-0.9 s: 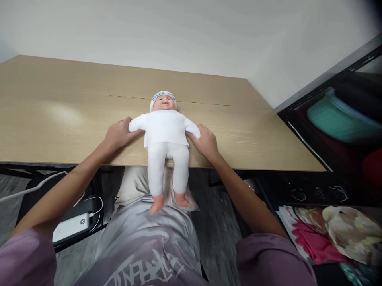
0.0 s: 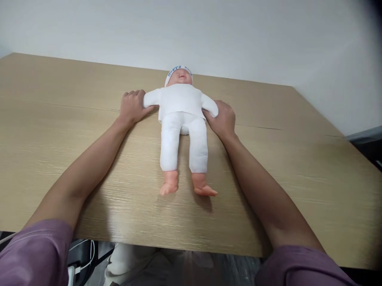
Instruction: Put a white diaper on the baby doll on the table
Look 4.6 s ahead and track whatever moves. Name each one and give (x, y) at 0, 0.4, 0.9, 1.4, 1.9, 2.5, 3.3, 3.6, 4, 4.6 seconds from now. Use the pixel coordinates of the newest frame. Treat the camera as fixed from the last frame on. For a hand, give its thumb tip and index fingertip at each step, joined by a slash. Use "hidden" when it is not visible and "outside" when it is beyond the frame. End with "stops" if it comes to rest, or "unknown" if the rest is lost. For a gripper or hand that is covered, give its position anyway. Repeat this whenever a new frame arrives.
white diaper: (197, 266) (197, 266) (197, 266) (197, 266) (197, 266) (197, 266) outside outside outside (184, 277)
left hand: (159, 106)/(145, 100) (148, 114)/(139, 100) (140, 111)/(136, 95) (132, 102)/(132, 103) (120, 109)/(120, 109) (177, 277)/(174, 275) outside outside outside/(160, 272) outside
right hand: (202, 109)/(208, 106) (208, 118)/(214, 108) (211, 120)/(220, 105) (228, 111)/(224, 112) (226, 131)/(227, 124) (224, 260)/(220, 244) outside outside outside/(220, 260) (163, 230)/(164, 198)

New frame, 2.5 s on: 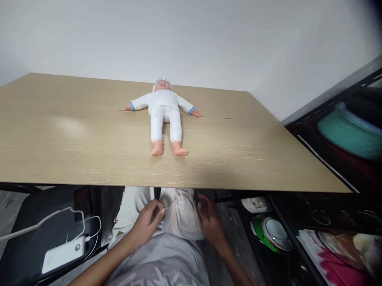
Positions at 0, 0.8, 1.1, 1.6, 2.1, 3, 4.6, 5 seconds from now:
baby doll in white outfit: (164, 107) (164, 107) (164, 107) (164, 107) (164, 107) (166, 108) (162, 99) (163, 104)
white diaper: (181, 213) (190, 247) (168, 206) (167, 208) (168, 199) (165, 180) (162, 135) (163, 134)
left hand: (166, 213)/(165, 217) outside/(187, 264) (163, 225)/(156, 211) (162, 217)/(154, 207) (156, 217)/(154, 209) (177, 147)/(180, 148) (180, 121)/(183, 108) (172, 133)/(176, 120)
right hand: (200, 205)/(198, 198) (210, 276)/(207, 255) (179, 214)/(177, 204) (184, 206)/(191, 190) (154, 179)/(155, 161) (155, 177)/(155, 160) (174, 120)/(176, 119) (175, 128)/(172, 114)

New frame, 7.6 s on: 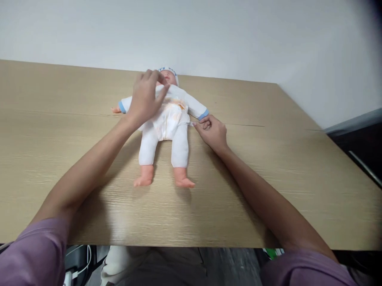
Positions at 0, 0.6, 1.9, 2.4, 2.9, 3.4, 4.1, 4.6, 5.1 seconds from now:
white diaper: (169, 119) (169, 123) (163, 120) (155, 123) (159, 123) (161, 122) (157, 121) (165, 124) (165, 125)
left hand: (173, 87)/(167, 88) (188, 122)/(185, 108) (144, 108)/(140, 104) (133, 125)/(126, 130) (158, 96)/(153, 106) (155, 101)/(147, 107) (161, 129)/(160, 131) (162, 140)/(154, 140) (160, 138)/(156, 140)
right hand: (195, 123)/(201, 124) (192, 124)/(198, 128) (187, 113)/(176, 102) (150, 106)/(150, 101) (147, 110)/(149, 93) (155, 97)/(152, 88) (166, 128)/(164, 129) (167, 143)/(172, 144) (168, 147)/(167, 141)

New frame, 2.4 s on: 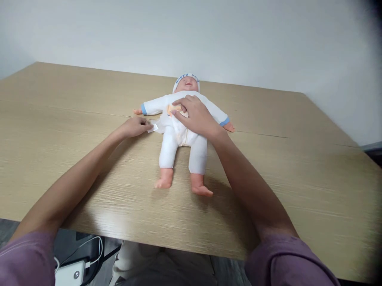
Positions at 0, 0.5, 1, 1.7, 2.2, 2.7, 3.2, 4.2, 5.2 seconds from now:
white diaper: (180, 127) (183, 128) (184, 126) (188, 123) (187, 126) (188, 126) (186, 127) stops
left hand: (153, 127)/(146, 131) (182, 100)/(175, 110) (178, 105)/(169, 110) (186, 133)/(183, 135) (182, 144)/(174, 143) (182, 142)/(176, 143) (181, 141)/(168, 129) unknown
right hand: (173, 110)/(173, 105) (170, 114)/(173, 97) (179, 101)/(176, 93) (191, 133)/(189, 134) (187, 147)/(192, 149) (188, 151)/(187, 145) (194, 141)/(203, 139) (194, 135)/(190, 139) (190, 140)/(191, 142)

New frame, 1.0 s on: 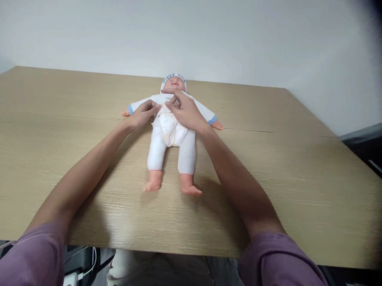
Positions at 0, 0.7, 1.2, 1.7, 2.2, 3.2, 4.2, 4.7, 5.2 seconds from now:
left hand: (164, 106)/(155, 111) (171, 134)/(169, 136) (170, 145)/(162, 144) (169, 143)/(164, 144) (169, 142)/(155, 131) unknown
right hand: (164, 102)/(161, 94) (176, 134)/(174, 134) (176, 147)/(180, 149) (176, 152)/(175, 146) (181, 141)/(190, 139) (179, 135)/(177, 139) (177, 141)/(179, 142) (174, 147)/(178, 142) (178, 144)/(178, 141)

